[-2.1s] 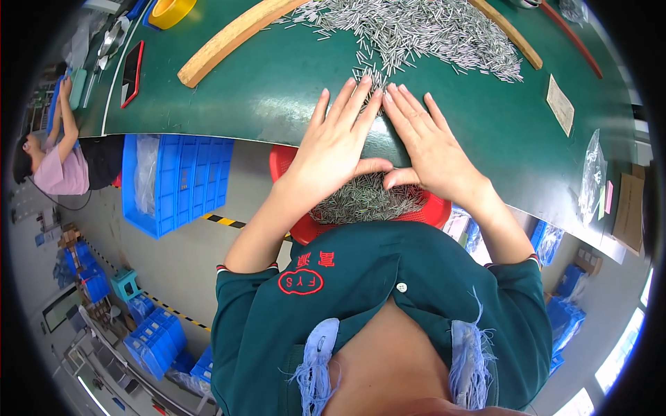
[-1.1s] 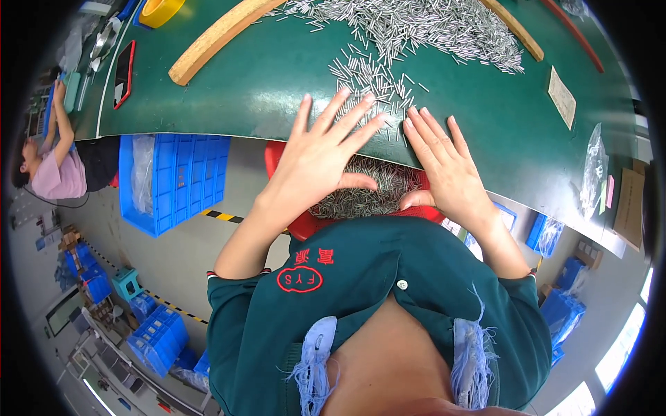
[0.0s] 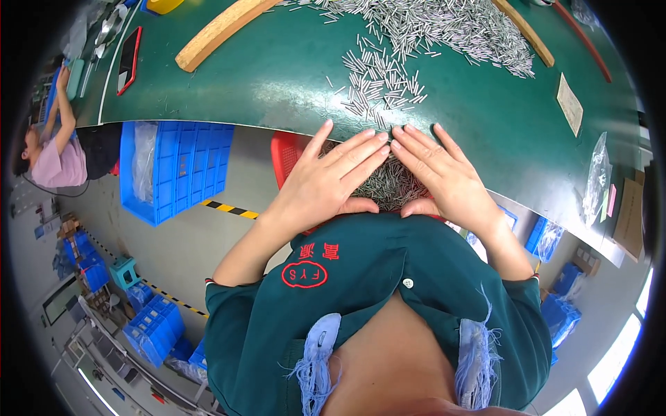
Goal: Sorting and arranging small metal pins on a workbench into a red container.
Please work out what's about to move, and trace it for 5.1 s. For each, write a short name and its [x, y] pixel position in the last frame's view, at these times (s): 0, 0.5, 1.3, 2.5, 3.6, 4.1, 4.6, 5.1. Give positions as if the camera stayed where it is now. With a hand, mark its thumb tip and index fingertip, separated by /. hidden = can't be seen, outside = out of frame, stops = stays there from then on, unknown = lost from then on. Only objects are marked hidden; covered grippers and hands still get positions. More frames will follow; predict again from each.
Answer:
small batch of metal pins: [379, 83] [381, 92] [386, 103] [380, 113] hidden hidden hidden hidden
left hand: [372, 207]/[382, 141] [375, 176]/[379, 101] [390, 145]/[388, 69] [373, 138]/[361, 63] [390, 96]/[399, 70] [281, 108]/[265, 78] [161, 89]/[158, 82] [349, 73]/[333, 20]
right hand: [404, 215]/[395, 137] [401, 200]/[396, 116] [397, 173]/[398, 76] [401, 173]/[406, 80] [433, 124]/[431, 94] [432, 126]/[429, 95] [435, 124]/[431, 96] [405, 187]/[402, 101]

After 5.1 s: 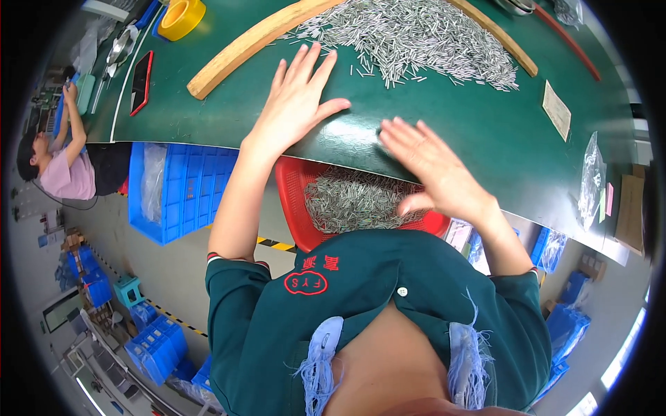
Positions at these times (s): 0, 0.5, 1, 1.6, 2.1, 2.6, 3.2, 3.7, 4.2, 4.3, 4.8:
large pile of metal pins: [411, 40] [420, 39] [405, 39] [385, 59] stops
small batch of metal pins: hidden hidden hidden hidden hidden [382, 128] [384, 136] [378, 139] [383, 151] stops
left hand: [344, 102]/[328, 53] [388, 94]/[370, 33] [405, 137]/[379, 59] [365, 175]/[334, 104] [362, 192]/[344, 121] [377, 209]/[382, 147] [376, 202]/[381, 134] [354, 203]/[351, 138] [372, 219]/[379, 154] [378, 207]/[380, 141] [378, 198]/[378, 131]
right hand: [400, 205]/[392, 126] [457, 88]/[475, 50] [366, 97]/[379, 46] [420, 167]/[445, 95] [407, 208]/[423, 120] [400, 209]/[404, 134] [401, 212]/[395, 133] [410, 217]/[408, 140] [402, 224]/[391, 153] [399, 216]/[391, 144] unknown

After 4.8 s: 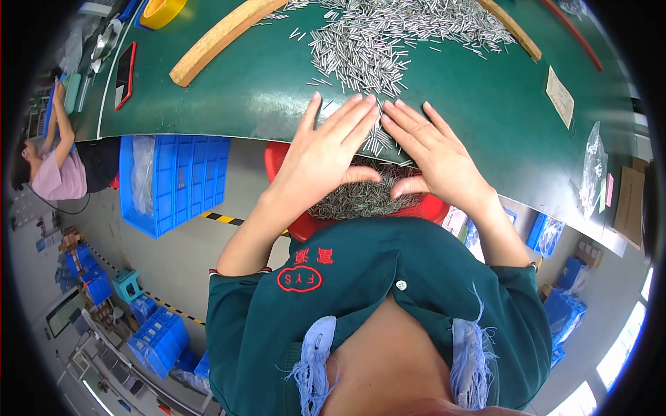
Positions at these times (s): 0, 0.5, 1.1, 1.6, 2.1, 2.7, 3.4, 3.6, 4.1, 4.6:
small batch of metal pins: hidden hidden [388, 115] [379, 122] [388, 133] [391, 137] hidden hidden hidden [378, 128]
left hand: [374, 182]/[374, 111] [371, 156]/[363, 86] [374, 200]/[382, 126] [368, 201]/[364, 130] [392, 165]/[391, 93] [381, 189]/[391, 116] [405, 164]/[417, 117] [414, 162]/[429, 115] [405, 159]/[419, 109] [150, 109]/[150, 106]

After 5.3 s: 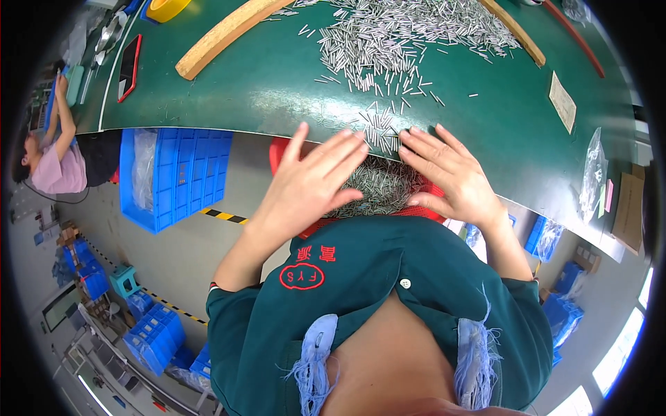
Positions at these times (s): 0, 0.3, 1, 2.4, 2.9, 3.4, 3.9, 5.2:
small batch of metal pins: hidden hidden hidden [410, 113] [411, 114] [393, 135] [388, 122] [384, 122]
left hand: [350, 192]/[363, 141] [371, 190]/[377, 131] [401, 188]/[406, 117] [325, 157]/[307, 100] [186, 98]/[164, 87] [362, 161]/[348, 90] [386, 173]/[384, 100] [364, 182]/[366, 118]
right hand: [409, 202]/[401, 146] [396, 198]/[391, 131] [409, 182]/[413, 91] [411, 174]/[428, 91] [416, 184]/[436, 100] [400, 169]/[413, 86] [395, 175]/[396, 95] [406, 190]/[397, 117]

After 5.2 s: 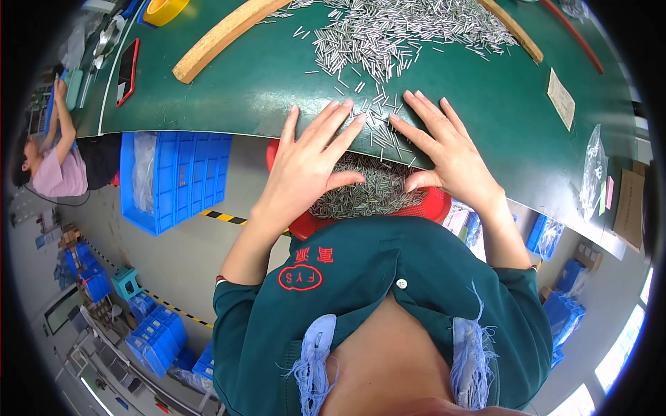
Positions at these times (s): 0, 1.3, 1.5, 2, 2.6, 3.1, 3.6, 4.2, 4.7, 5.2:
left hand: [361, 183]/[362, 119] [381, 207]/[397, 163] [373, 186]/[381, 133] [366, 186]/[366, 130] [373, 155]/[378, 122] [354, 122]/[354, 114] [226, 87]/[220, 66] [344, 110]/[362, 85] [343, 108]/[366, 93] [351, 100]/[368, 89]
right hand: [403, 191]/[393, 117] [407, 198]/[407, 115] [398, 195]/[392, 115] [395, 192]/[391, 114] [394, 185]/[395, 104] [395, 183]/[400, 95] [399, 192]/[399, 105] [385, 189]/[379, 110] [410, 185]/[416, 103] [407, 179]/[419, 99]

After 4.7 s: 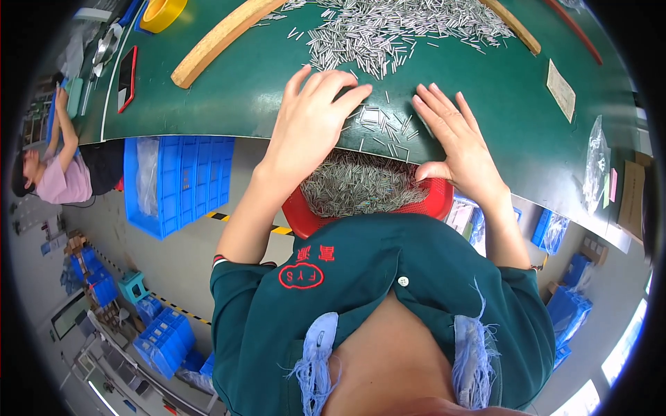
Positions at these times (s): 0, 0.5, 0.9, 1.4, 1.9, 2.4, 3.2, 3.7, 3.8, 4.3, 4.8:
left hand: [341, 108]/[363, 92] [348, 100]/[364, 88] [297, 122]/[317, 105] [178, 104]/[171, 104] [355, 128]/[360, 104] [335, 132]/[362, 111] [339, 140]/[360, 119] [360, 119]/[380, 98] [366, 114]/[383, 93] [377, 109]/[400, 92] [171, 107]/[166, 105]

